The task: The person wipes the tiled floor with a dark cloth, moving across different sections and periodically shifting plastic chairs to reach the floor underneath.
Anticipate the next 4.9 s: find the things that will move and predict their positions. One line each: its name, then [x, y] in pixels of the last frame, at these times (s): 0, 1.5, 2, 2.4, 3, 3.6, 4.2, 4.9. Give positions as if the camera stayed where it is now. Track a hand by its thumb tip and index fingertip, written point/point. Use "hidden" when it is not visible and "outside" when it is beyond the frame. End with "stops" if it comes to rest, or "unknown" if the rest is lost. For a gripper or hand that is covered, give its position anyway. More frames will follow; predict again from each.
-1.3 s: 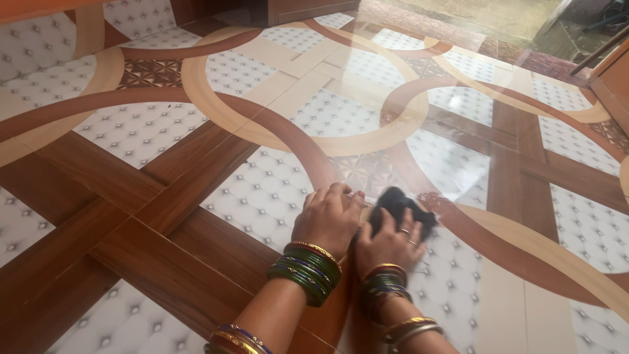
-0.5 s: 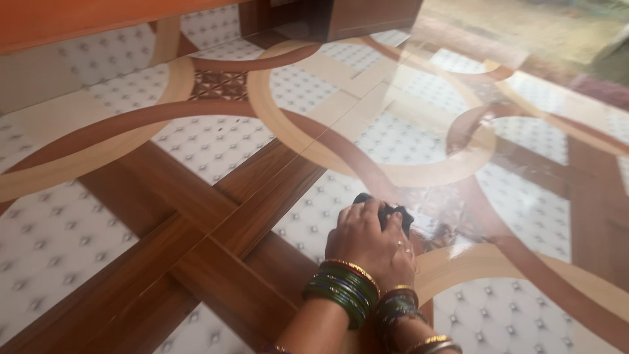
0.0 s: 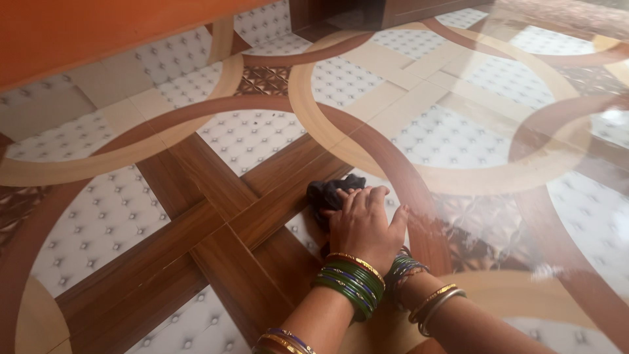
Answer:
dark cloth: [332, 195] [558, 227] [455, 143] [389, 140] [532, 202] [457, 201] [386, 178] [323, 157]
left hand: [404, 208]/[383, 191] [488, 210]/[465, 186] [435, 167]/[417, 150] [392, 132]/[372, 119] [459, 212]/[447, 185] [447, 210]/[428, 175] [384, 200]/[368, 168] [332, 159]/[313, 141]
right hand: [345, 229]/[348, 200] [533, 224]/[572, 218] [423, 150]/[448, 135] [362, 175]/[369, 142] [506, 211]/[524, 199] [421, 228]/[437, 203] [374, 212]/[378, 187] [306, 200]/[306, 169]

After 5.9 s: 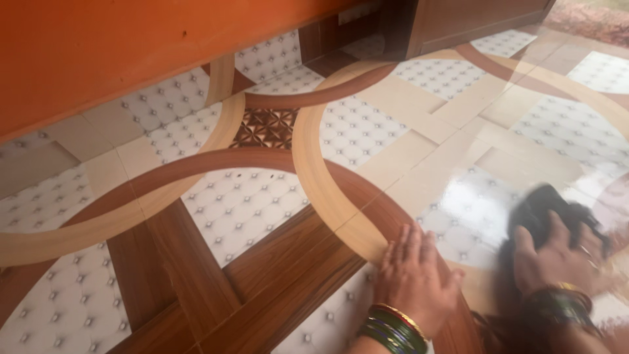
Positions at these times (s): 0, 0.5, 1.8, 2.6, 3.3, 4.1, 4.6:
dark cloth: [551, 221] [491, 213] [574, 204] [371, 131] [435, 165] [404, 213] [367, 197]
left hand: [458, 267]/[423, 224] [476, 250]/[444, 210] [465, 197]/[443, 171] [375, 154]/[353, 129] [378, 193]/[359, 163] [367, 245]/[352, 210] [323, 224]/[311, 196]
right hand: [518, 231]/[558, 214] [454, 238]/[474, 213] [521, 200]/[570, 192] [362, 161]/[363, 139] [419, 190]/[435, 173] [373, 245]/[393, 219] [347, 233]/[364, 204]

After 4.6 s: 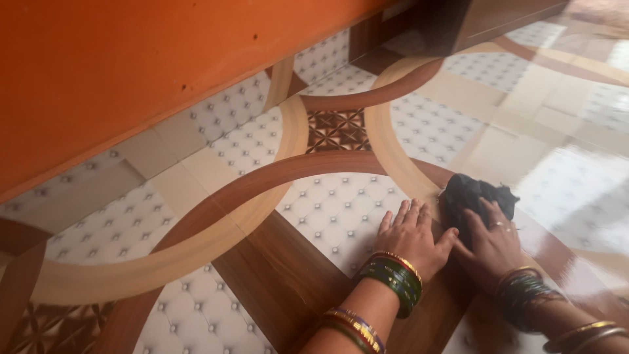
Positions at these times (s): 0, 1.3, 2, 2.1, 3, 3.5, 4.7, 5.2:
dark cloth: [474, 201] [438, 124] [332, 141] [310, 147] [343, 118] [339, 99] [322, 103] [389, 104]
left hand: [455, 233]/[424, 203] [418, 187]/[390, 168] [343, 175]/[310, 167] [328, 177]/[295, 170] [336, 156]/[308, 148] [311, 151]/[286, 146] [316, 141]/[292, 136] [362, 140]/[336, 132]
right hand: [454, 239]/[469, 209] [423, 146]/[436, 128] [319, 177]/[323, 146] [305, 188]/[302, 155] [351, 138]/[350, 119] [326, 128]/[329, 104] [326, 119]/[329, 103] [378, 122]/[390, 107]

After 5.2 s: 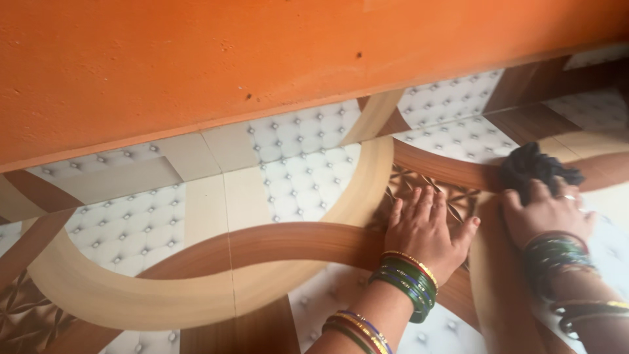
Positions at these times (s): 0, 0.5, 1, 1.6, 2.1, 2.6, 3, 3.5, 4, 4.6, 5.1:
dark cloth: [537, 172] [460, 213] [553, 240] outside outside outside [562, 162] outside outside outside outside
left hand: [474, 222]/[437, 190] [522, 253]/[479, 211] [567, 302]/[514, 243] outside/[603, 287] outside outside outside/[578, 180] outside outside outside outside
right hand: [507, 191]/[534, 176] [449, 271]/[457, 230] [540, 291]/[544, 255] outside/[609, 320] outside [627, 219]/outside [558, 205]/[553, 173] outside outside outside outside

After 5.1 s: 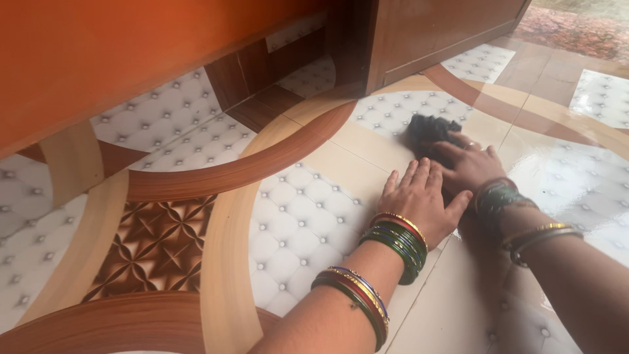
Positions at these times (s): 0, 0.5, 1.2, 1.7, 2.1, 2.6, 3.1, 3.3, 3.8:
dark cloth: [432, 136] [521, 135] outside [442, 258] [503, 292] outside [578, 316] outside outside
left hand: [467, 196]/[434, 162] [491, 210]/[457, 173] [580, 317]/[523, 254] [439, 283]/[406, 229] [493, 331]/[455, 267] [596, 333]/[541, 266] outside/[555, 303] outside outside
right hand: [431, 170]/[432, 149] [488, 156]/[502, 141] [570, 270]/[607, 251] [395, 320]/[418, 271] [493, 352]/[505, 307] [584, 320]/[615, 284] outside/[560, 352] outside outside

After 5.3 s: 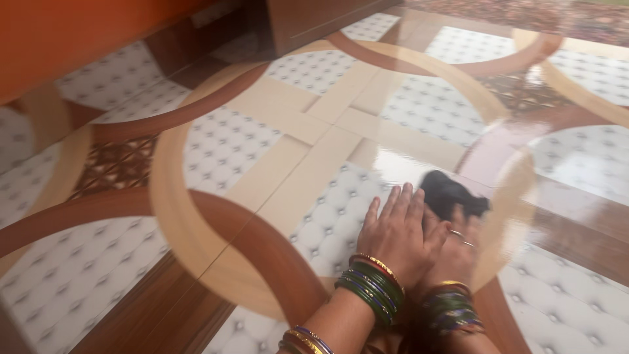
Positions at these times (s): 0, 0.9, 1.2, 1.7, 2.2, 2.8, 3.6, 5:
dark cloth: [450, 198] [336, 216] [241, 229] [143, 270] [250, 240] [255, 242] [155, 272] [76, 303]
left hand: [446, 226]/[415, 188] [308, 269]/[282, 228] [232, 275]/[211, 238] [144, 322]/[131, 279] [190, 314]/[178, 268] [192, 312]/[179, 266] outside/[81, 315] outside
right hand: [416, 237]/[429, 209] [312, 263]/[320, 226] [223, 295]/[224, 243] [151, 344]/[138, 294] [232, 277]/[248, 241] [238, 277]/[254, 242] [132, 326]/[151, 280] [77, 352]/[86, 306]

